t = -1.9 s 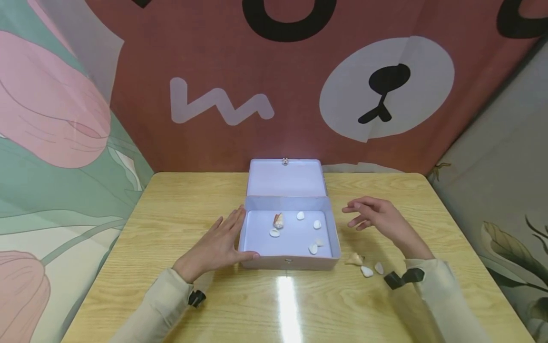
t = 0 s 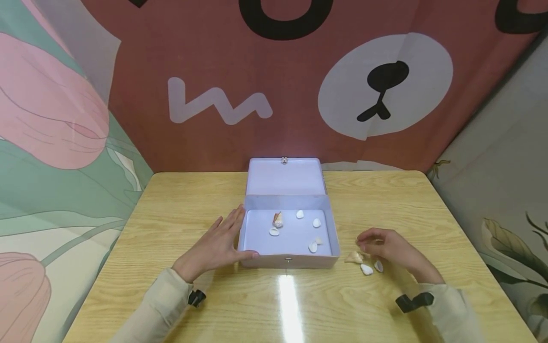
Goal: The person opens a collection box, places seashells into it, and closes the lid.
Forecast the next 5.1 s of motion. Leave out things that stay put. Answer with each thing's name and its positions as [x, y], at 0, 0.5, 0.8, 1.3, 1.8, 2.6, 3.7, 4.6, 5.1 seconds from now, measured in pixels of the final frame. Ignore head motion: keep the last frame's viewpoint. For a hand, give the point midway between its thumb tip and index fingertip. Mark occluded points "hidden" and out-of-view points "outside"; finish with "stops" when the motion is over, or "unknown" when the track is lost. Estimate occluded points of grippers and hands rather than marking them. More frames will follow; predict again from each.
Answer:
tan pointed conch shell: [355, 257] [354, 257] [354, 258] [355, 255] [356, 242] [359, 215] [322, 205] [283, 229] [283, 229]
right hand: [361, 245] [355, 255] [355, 260] [355, 257] [359, 244] [362, 213] [326, 202] [314, 203] [322, 202]

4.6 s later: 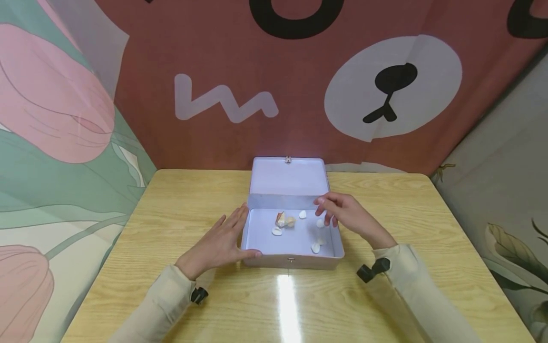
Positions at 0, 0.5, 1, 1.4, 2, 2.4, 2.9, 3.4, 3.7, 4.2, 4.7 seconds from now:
small white seashell: [382, 269] [382, 269] [382, 269] [382, 269] [382, 269] [382, 269] [382, 269] [381, 267] [383, 265] [387, 256] [388, 242]
right hand: [318, 203] [327, 203] [349, 203] [362, 210] [377, 229] [381, 247] [381, 260] [382, 266] [381, 267] [388, 258] [387, 242]

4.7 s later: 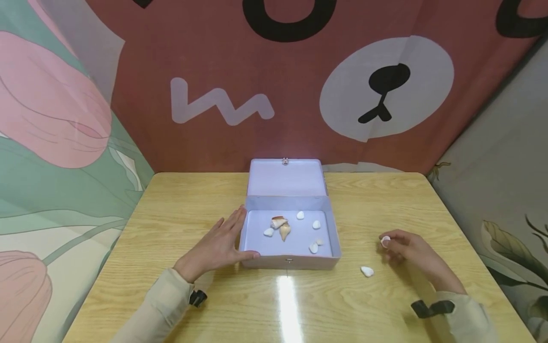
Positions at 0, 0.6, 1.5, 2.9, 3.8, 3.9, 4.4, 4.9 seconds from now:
small white seashell: [385, 241] [375, 229] [347, 209] [308, 205] [295, 227] stops
right hand: [384, 241] [373, 229] [345, 212] [310, 206] [334, 207] [340, 209] [361, 230] [367, 261]

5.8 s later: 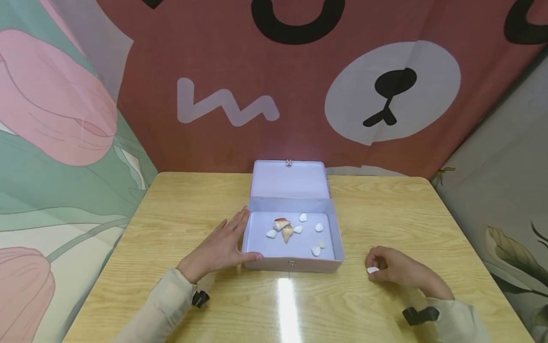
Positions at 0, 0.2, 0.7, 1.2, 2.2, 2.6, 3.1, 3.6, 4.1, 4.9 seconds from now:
white teardrop seashell: [372, 271] [372, 268] [373, 262] [375, 255] [359, 220] [342, 213] [327, 212] [318, 212] [316, 216] [291, 249]
right hand: [371, 274] [370, 272] [372, 262] [375, 255] [361, 218] [344, 212] [327, 210] [319, 212] [315, 214] [326, 208]

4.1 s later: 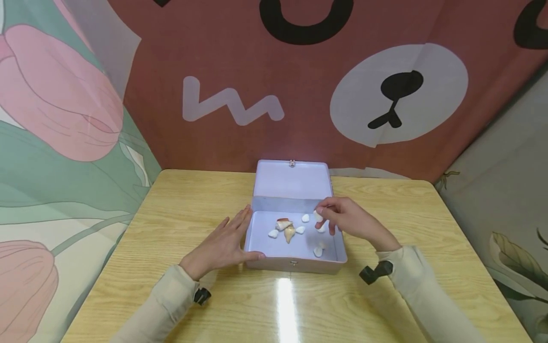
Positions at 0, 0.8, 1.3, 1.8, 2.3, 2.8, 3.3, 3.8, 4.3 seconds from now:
white teardrop seashell: [319, 216] [294, 249] stops
right hand: [318, 215] [329, 209] [339, 207] [338, 208] [339, 201] [339, 198] [337, 195] stops

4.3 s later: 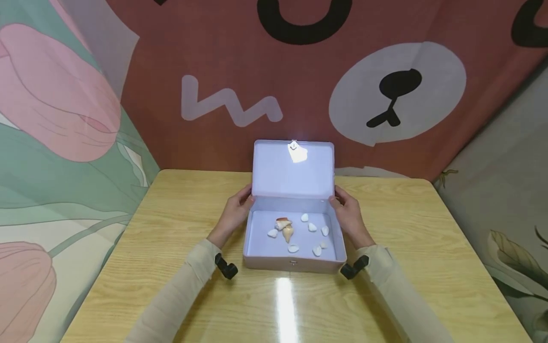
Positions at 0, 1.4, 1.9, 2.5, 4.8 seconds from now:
lilac tin box with hinged lid: [294, 212] [296, 219] [297, 225] [299, 231] [300, 236]
left hand: [256, 189] [249, 187] [248, 187] [252, 188] [250, 200]
right hand: [335, 190] [347, 193] [349, 197] [348, 197] [311, 226]

